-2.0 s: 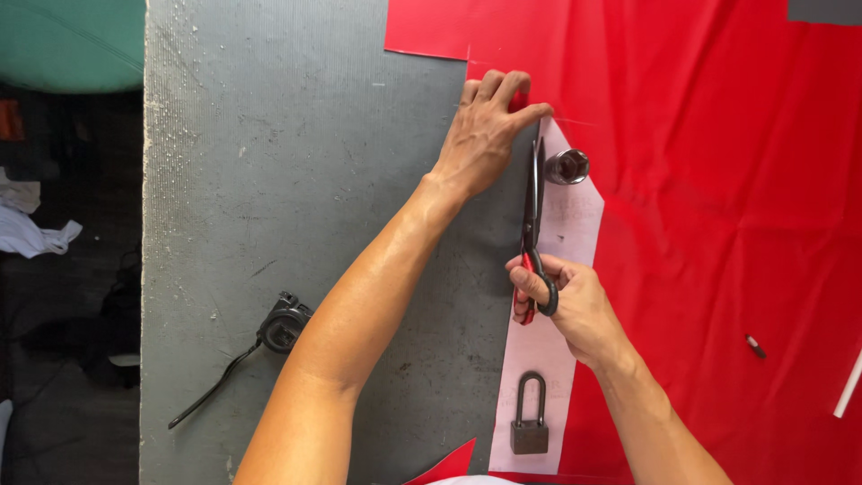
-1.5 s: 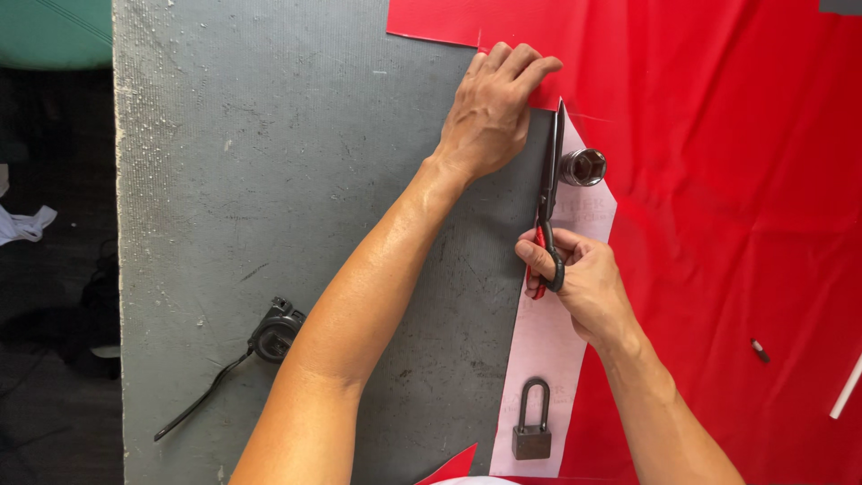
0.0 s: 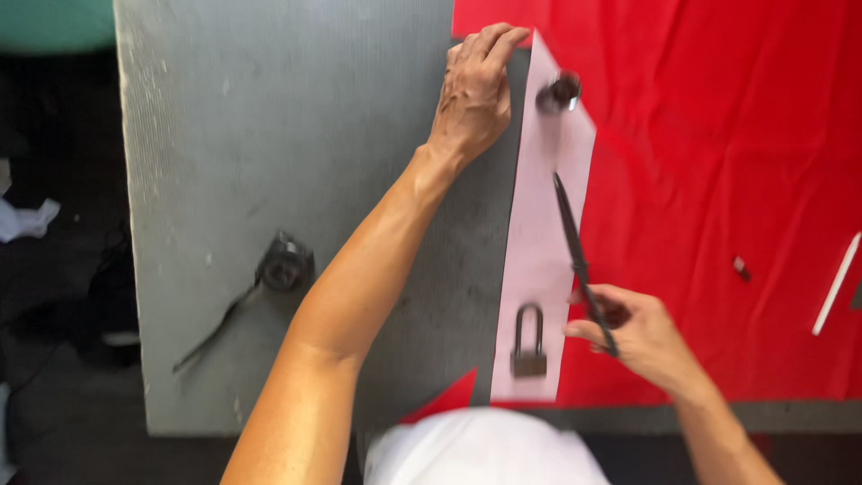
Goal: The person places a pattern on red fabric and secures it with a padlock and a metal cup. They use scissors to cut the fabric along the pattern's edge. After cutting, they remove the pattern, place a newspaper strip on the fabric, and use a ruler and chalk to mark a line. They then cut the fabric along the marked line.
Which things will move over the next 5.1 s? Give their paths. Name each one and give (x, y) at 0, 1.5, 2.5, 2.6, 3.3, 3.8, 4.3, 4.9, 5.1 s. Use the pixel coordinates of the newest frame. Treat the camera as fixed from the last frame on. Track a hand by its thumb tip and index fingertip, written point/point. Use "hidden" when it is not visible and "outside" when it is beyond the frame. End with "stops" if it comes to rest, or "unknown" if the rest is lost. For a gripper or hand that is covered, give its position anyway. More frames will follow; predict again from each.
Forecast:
black tailor scissors with red handle: (580, 267) (572, 388) (578, 385) (578, 384) (568, 387) (549, 390) (539, 394) (689, 310) (682, 306)
left hand: (497, 68)/(523, 27) (512, 404)/(517, 393) (515, 403)/(520, 392) (516, 403)/(521, 393) (518, 405)/(524, 395) (521, 404)/(527, 397) (522, 406)/(529, 398) (519, 395)/(495, 370) (528, 365)/(528, 338)
right hand: (566, 327)/(572, 305) (617, 465)/(595, 411) (617, 457)/(603, 406) (618, 455)/(607, 408) (604, 458)/(590, 408) (588, 461)/(582, 415) (580, 467)/(571, 419) (672, 376)/(699, 345) (675, 370)/(709, 329)

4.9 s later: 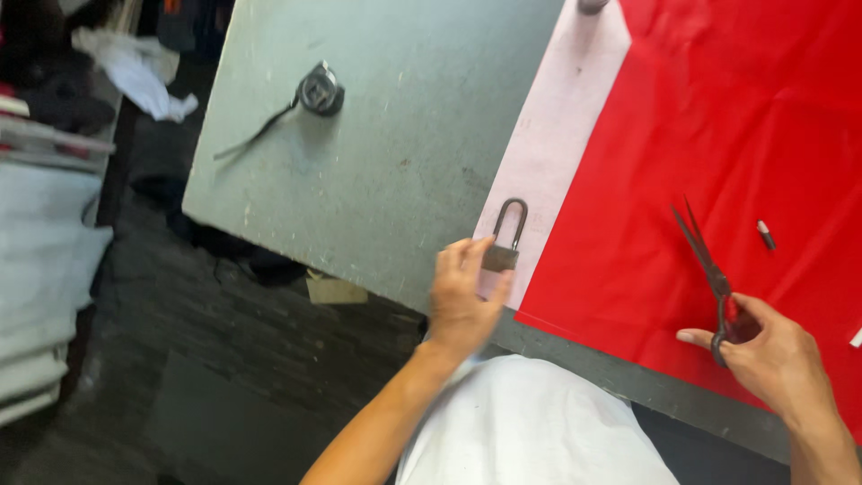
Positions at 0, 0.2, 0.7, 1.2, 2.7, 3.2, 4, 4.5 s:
black tailor scissors with red handle: (718, 283) (716, 283) (721, 311) stops
long-shackle padlock: (504, 244) (509, 233) (418, 178) stops
white marking pencil: (857, 338) (857, 338) outside outside (545, 319) (517, 331) (530, 334) (541, 328)
white-backed red pattern piece: (555, 141) (555, 141) (555, 141) (555, 141) (482, 141) (475, 145) stops
left hand: (505, 277)/(488, 240) (523, 257)/(527, 218) (505, 151)/(508, 108) (638, 17)/outside (411, 214)/(411, 200) (470, 293)/(490, 252) (468, 290)/(492, 247) (468, 292)/(493, 244)
right hand: (683, 339)/(722, 319) (689, 343)/(737, 306) outside outside (529, 299)/(521, 274) (491, 303)/(490, 284) (500, 307)/(498, 292) (513, 298)/(515, 287)

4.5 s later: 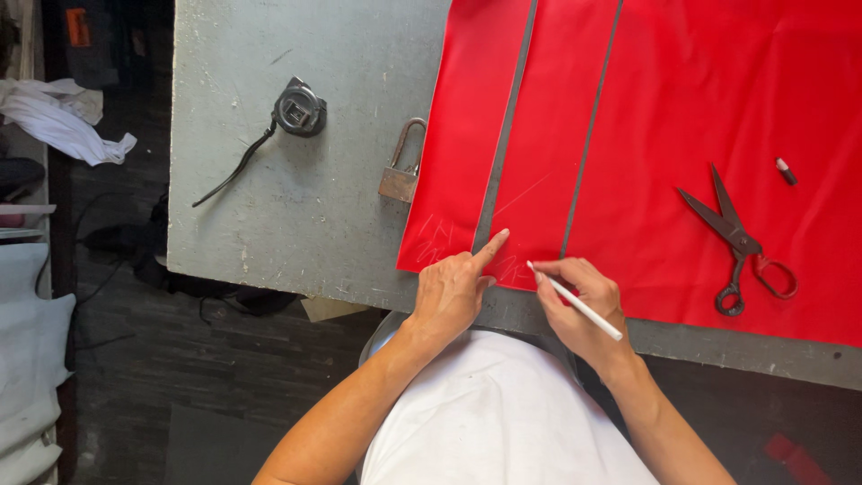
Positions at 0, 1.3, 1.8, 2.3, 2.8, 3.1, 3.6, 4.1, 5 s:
black tailor scissors with red handle: (742, 242) (742, 242) (742, 242) (733, 232) outside outside outside stops
white marking pencil: (574, 300) (621, 306) (720, 303) (756, 269) outside outside outside outside outside
small pencil cap: (785, 171) (785, 171) (785, 171) (785, 171) (785, 171) (785, 171) (805, 155) (827, 138) outside
white-backed red pattern piece: (465, 128) (460, 124) (516, 131) (554, 133) (619, 157) outside outside outside outside
cut red fabric strip: (555, 141) (555, 141) (555, 141) (598, 233) (648, 268) outside outside outside outside
left hand: (487, 280)/(504, 226) (439, 170)/(418, 126) (514, 149)/(530, 104) (563, 169)/(568, 122) (579, 149)/(571, 136) (861, 263)/(853, 251) outside (808, 163)/(848, 139) outside
right hand: (538, 276)/(537, 265) (583, 279)/(576, 268) (707, 263)/(703, 242) (730, 251)/(759, 225) outside outside outside outside outside

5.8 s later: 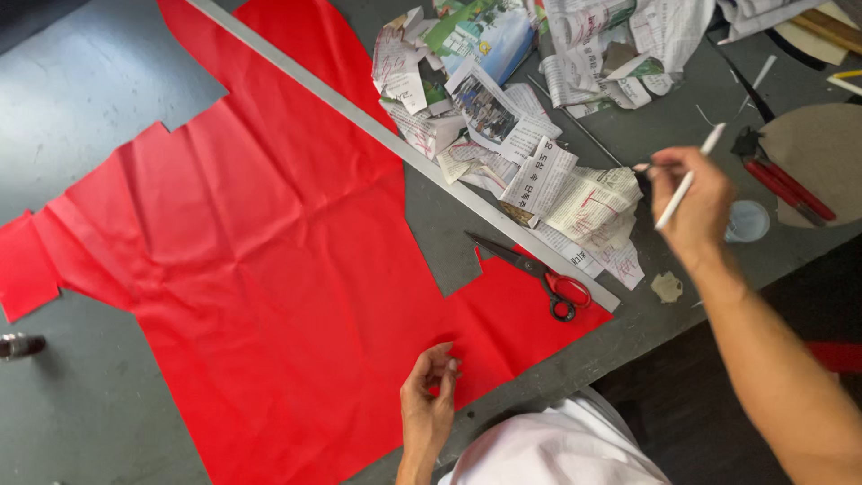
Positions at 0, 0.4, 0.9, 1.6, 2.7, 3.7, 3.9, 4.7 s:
white marking pencil: (690, 176) (678, 137) (564, 135) (547, 140) (570, 279) (579, 202) (589, 202) (587, 190)
newspaper pattern strip: (490, 110) (490, 110) (502, 135) (483, 139) (496, 348) (468, 329) (462, 319) (480, 279)
left hand: (453, 364)/(454, 349) (438, 328)/(435, 315) (420, 311)/(415, 295) (462, 367)/(461, 352) (455, 399)/(444, 394) (367, 434)/(369, 429) (360, 436)/(360, 426) (396, 440)/(392, 419)
right hand: (655, 170)/(657, 161) (651, 141)/(651, 134) (537, 150)/(541, 125) (524, 159)/(525, 131) (558, 313)/(532, 299) (551, 231)/(535, 212) (563, 229)/(543, 208) (550, 184)/(544, 173)

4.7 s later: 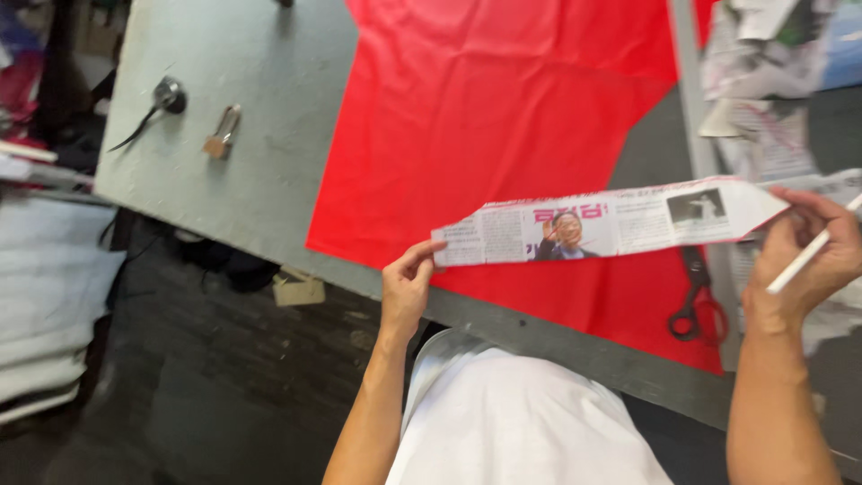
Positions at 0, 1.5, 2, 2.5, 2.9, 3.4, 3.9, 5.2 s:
white marking pencil: (815, 245) (353, 218) (350, 207) (356, 206) stops
newspaper pattern strip: (606, 224) (375, 146) (371, 134) (402, 103) (417, 113) (416, 113) (420, 118) (384, 116)
left hand: (433, 255)/(443, 241) (368, 148)/(376, 118) (359, 93)/(361, 52) outside outside outside outside (340, 214)/(338, 169)
right hand: (785, 205)/(796, 189) (340, 212)/(340, 188) (342, 197)/(338, 171) (348, 199)/(347, 169) (351, 201)/(351, 170) (350, 200)/(351, 170) (354, 202)/(351, 172) (344, 215)/(340, 179)

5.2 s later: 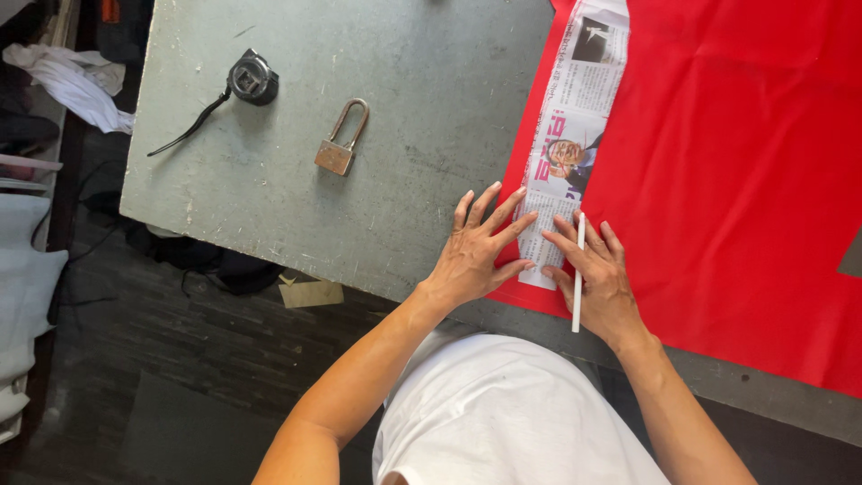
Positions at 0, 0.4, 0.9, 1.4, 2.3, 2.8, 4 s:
long-shackle padlock: (341, 144) (345, 144) (548, 220) (548, 230) stops
white marking pencil: (578, 272) (580, 271) (587, 263) (608, 263) (589, 257) (626, 271) outside
left hand: (531, 269)/(535, 216) (367, 158)/(329, 118) (569, 233)/(545, 195) (547, 245)/(539, 205) (537, 266)/(525, 201) (576, 145)/(579, 107) (544, 23)/outside
right hand: (545, 273)/(547, 232) (544, 279)/(546, 235) (549, 277)/(574, 212) (564, 274)/(589, 217) (548, 276)/(573, 214) (581, 270)/(612, 224) outside

